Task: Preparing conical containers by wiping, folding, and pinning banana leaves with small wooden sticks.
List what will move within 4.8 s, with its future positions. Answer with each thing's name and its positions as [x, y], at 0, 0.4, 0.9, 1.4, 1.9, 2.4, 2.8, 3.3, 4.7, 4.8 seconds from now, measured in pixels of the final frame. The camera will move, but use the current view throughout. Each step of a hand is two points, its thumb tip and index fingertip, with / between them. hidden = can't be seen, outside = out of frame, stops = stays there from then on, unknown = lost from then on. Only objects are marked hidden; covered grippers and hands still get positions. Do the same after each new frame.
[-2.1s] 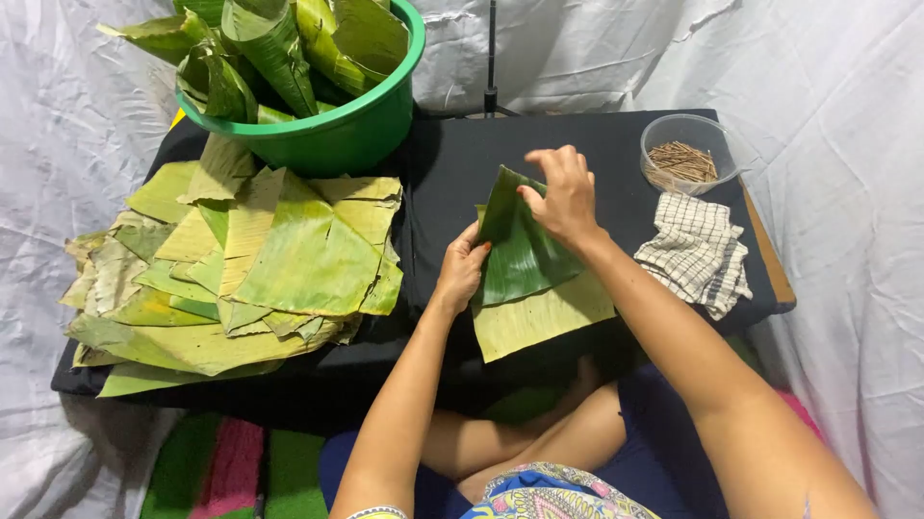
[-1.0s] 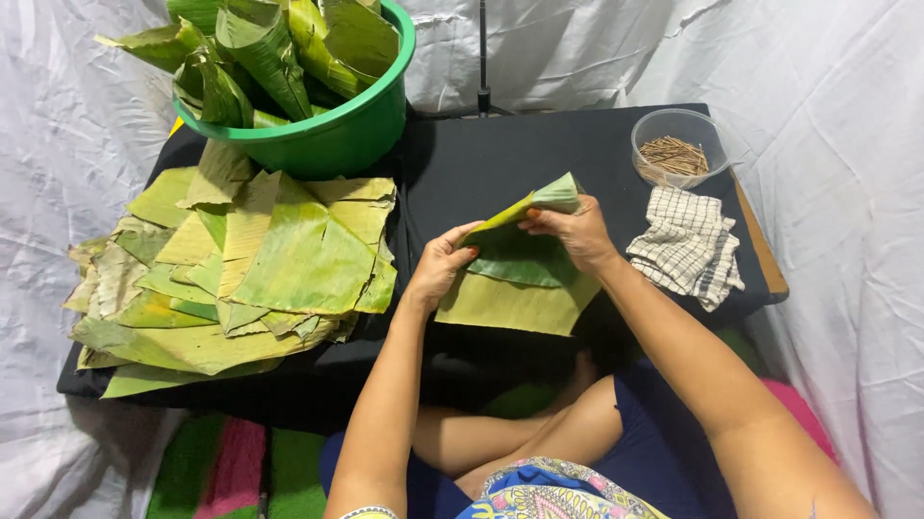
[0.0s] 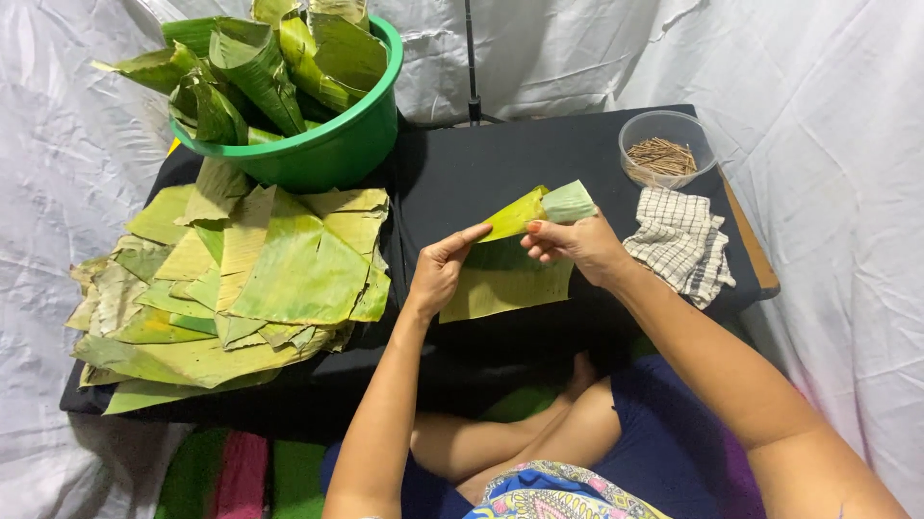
layered banana leaf wrapper: [517, 248] [528, 277] [522, 249] [542, 257] [543, 248] [544, 250] [552, 265] [564, 274] [510, 186] [507, 184]
left hand: [473, 243]/[491, 226] [461, 262]/[473, 236] [460, 237]/[463, 217] [473, 254]/[477, 227] [469, 254]/[469, 231] [468, 256]/[471, 237] [470, 267]/[477, 250] [486, 277]/[488, 251] [515, 248]/[492, 221] [509, 249]/[483, 214]
right hand: [533, 221]/[531, 231] [544, 232]/[546, 222] [580, 229]/[598, 205] [578, 250]/[582, 222] [615, 215]/[637, 207] [572, 262]/[572, 248] [573, 250]/[562, 233] [562, 270]/[540, 234] [595, 150]/[581, 136] [541, 197]/[557, 162]

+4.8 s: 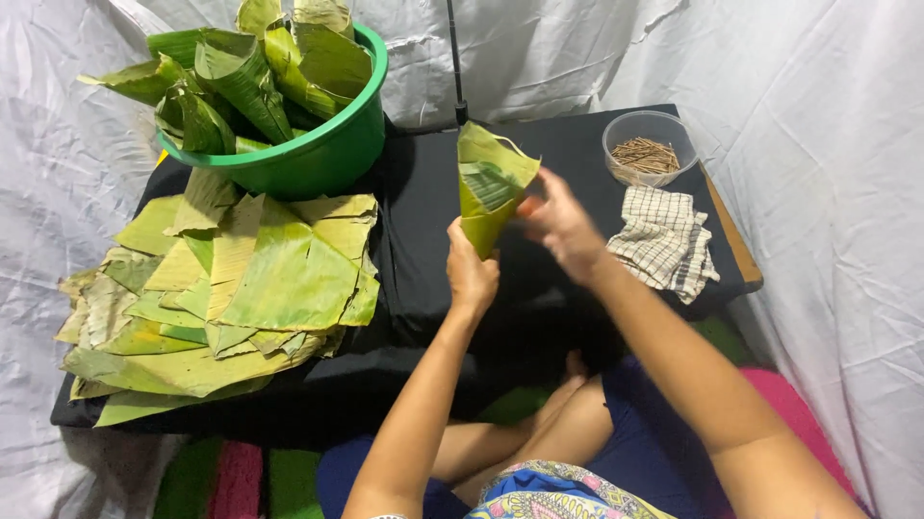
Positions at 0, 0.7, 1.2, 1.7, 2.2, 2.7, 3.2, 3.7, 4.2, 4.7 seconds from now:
layered banana leaf wrapper: [491, 187] [522, 213] [519, 229] [521, 222] [529, 200] [537, 209] [537, 209] [578, 158] [592, 148] [593, 153]
left hand: [495, 252]/[468, 218] [533, 250]/[489, 149] [530, 243]/[525, 226] [548, 248]/[534, 232] [536, 218]/[477, 154] [539, 228]/[550, 198] [545, 223]/[546, 201] [579, 165]/[577, 145] [582, 155]/[586, 138] [581, 159]/[585, 144]
right hand: [522, 199]/[539, 164] [516, 235]/[518, 208] [529, 274]/[536, 244] [533, 270]/[539, 240] [564, 214]/[564, 193] [570, 210]/[568, 190] [569, 207]/[566, 189] [619, 146]/[619, 137] [637, 170]/[640, 170] [644, 165]/[648, 164]

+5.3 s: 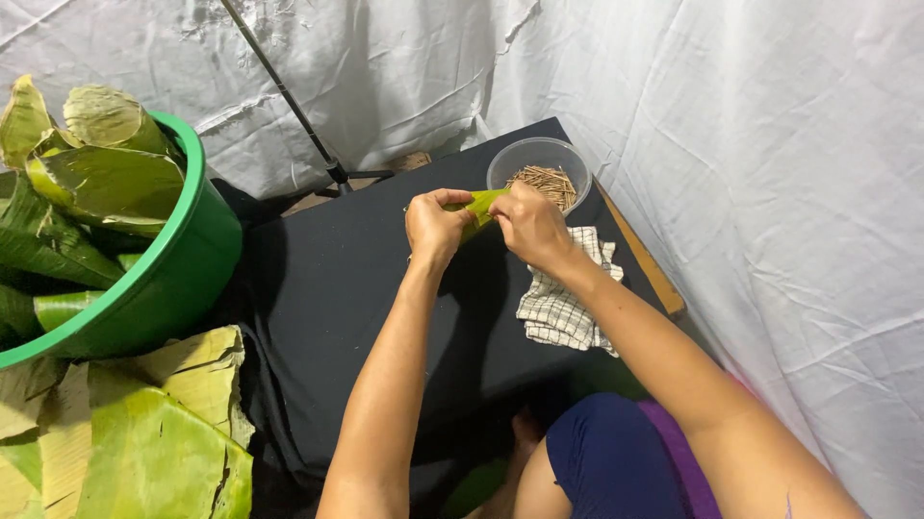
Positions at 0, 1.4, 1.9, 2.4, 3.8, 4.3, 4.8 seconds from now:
layered banana leaf wrapper: [476, 208] [470, 225] [454, 232] [437, 236] [388, 328] [398, 378] [397, 317]
thin banana leaf strip: hidden hidden hidden hidden [378, 270] [427, 183] hidden
left hand: [471, 218]/[468, 200] [478, 226]/[469, 194] [457, 251]/[459, 196] [444, 301]/[460, 286] [402, 356]/[388, 303] [390, 436]/[393, 348] [383, 372]/[329, 288]
right hand: [499, 217]/[494, 215] [492, 219]/[489, 217] [495, 267]/[481, 227] [452, 314]/[462, 285] [391, 274]/[390, 268] [447, 179]/[448, 192] [422, 291]/[402, 264]

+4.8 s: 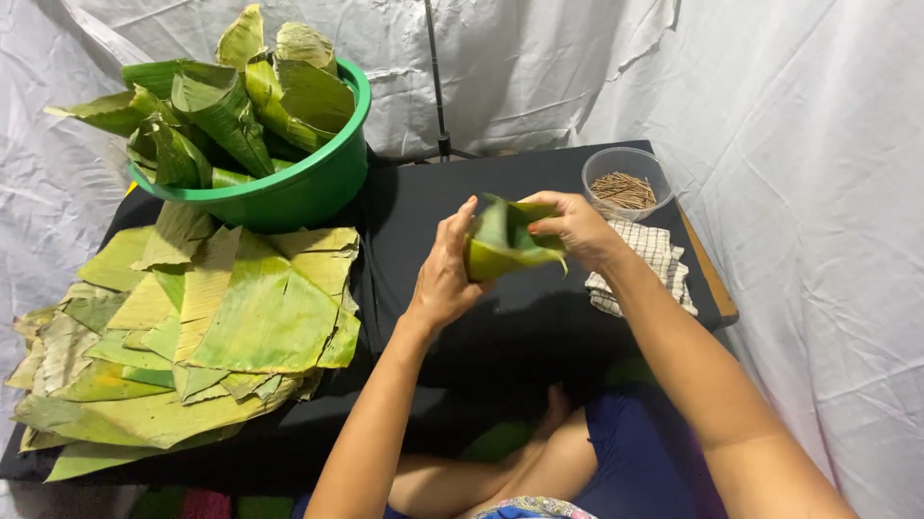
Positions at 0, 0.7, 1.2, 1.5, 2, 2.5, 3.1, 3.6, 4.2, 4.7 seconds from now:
layered banana leaf wrapper: [508, 242] [451, 254] [347, 175] [358, 145] [335, 80] [334, 87] [331, 108] [321, 98] [247, 158] [247, 158]
split rectangular banana leaf: [269, 311] [269, 311] [269, 311] [269, 311] [269, 311] [269, 311] [269, 311] [269, 311] [269, 311] [246, 297]
left hand: [489, 281]/[475, 196] [399, 305]/[397, 231] [341, 258]/[301, 188] [276, 188]/[272, 181] [300, 122]/[305, 134] [291, 69]/[314, 82] [313, 116]/[292, 103] [345, 124]/[301, 80] [208, 179]/[213, 167] [251, 313]/[229, 302]
right hand: [528, 231]/[517, 207] [475, 240]/[470, 233] [383, 155]/[363, 155] [374, 130]/[362, 126] [347, 57]/[350, 43] [354, 73]/[345, 55] [341, 85]/[336, 88] [348, 77]/[335, 75] [319, 195]/[322, 179] [271, 328]/[260, 295]

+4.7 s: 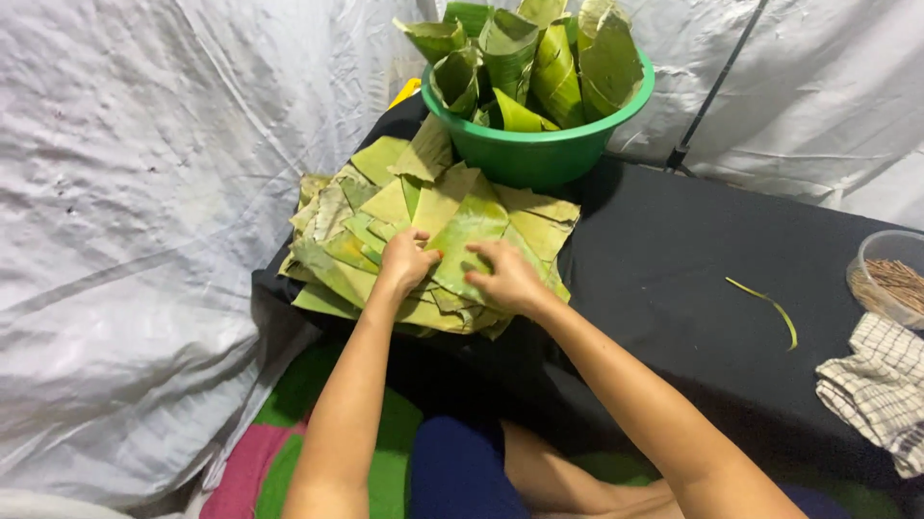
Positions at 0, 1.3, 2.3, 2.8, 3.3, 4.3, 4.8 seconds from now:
split rectangular banana leaf: [469, 248] [554, 285] [728, 344] [684, 328] stops
white checkered cloth: [878, 389] [878, 389] [878, 403] outside [706, 318] [721, 318] [793, 355]
left hand: [442, 257]/[427, 239] [438, 256]/[437, 257] [599, 311]/[608, 303] [606, 317]/[597, 285] [618, 326]/[607, 293] stops
right hand: [466, 280]/[466, 247] [662, 296]/[658, 287] [873, 400]/[870, 360] outside [666, 315]/[657, 295] [698, 308]/[689, 286] [804, 344]/[806, 315]

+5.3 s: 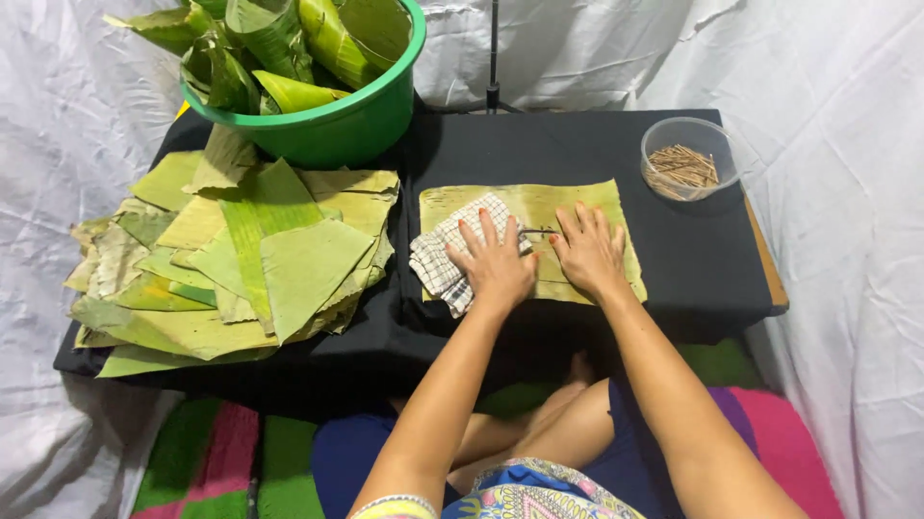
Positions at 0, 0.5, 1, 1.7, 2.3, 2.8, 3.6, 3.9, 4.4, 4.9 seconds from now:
split rectangular banana leaf: [531, 242] [531, 242] [531, 242] [523, 242] [539, 137] [545, 216] stops
white checkered cloth: [462, 251] [492, 205] [444, 227] [431, 230] [350, 100] [485, 228] [451, 200] [520, 222] [539, 218] [523, 178]
left hand: [537, 257]/[511, 221] [503, 203]/[505, 180] [462, 233]/[466, 210] [452, 230]/[459, 210] [359, 130]/[341, 92] [519, 228]/[528, 206] [473, 197]/[479, 179] [540, 182]/[519, 162] [464, 222]/[460, 200] [475, 220]/[460, 198]
right hand: [557, 236]/[560, 215] [556, 237]/[559, 216] [559, 237]/[562, 215] [546, 200]/[539, 178] [561, 139]/[562, 144] [556, 265]/[556, 264] [557, 265]/[562, 268] [555, 266]/[560, 267] [487, 239]/[498, 210] [518, 222]/[490, 194]

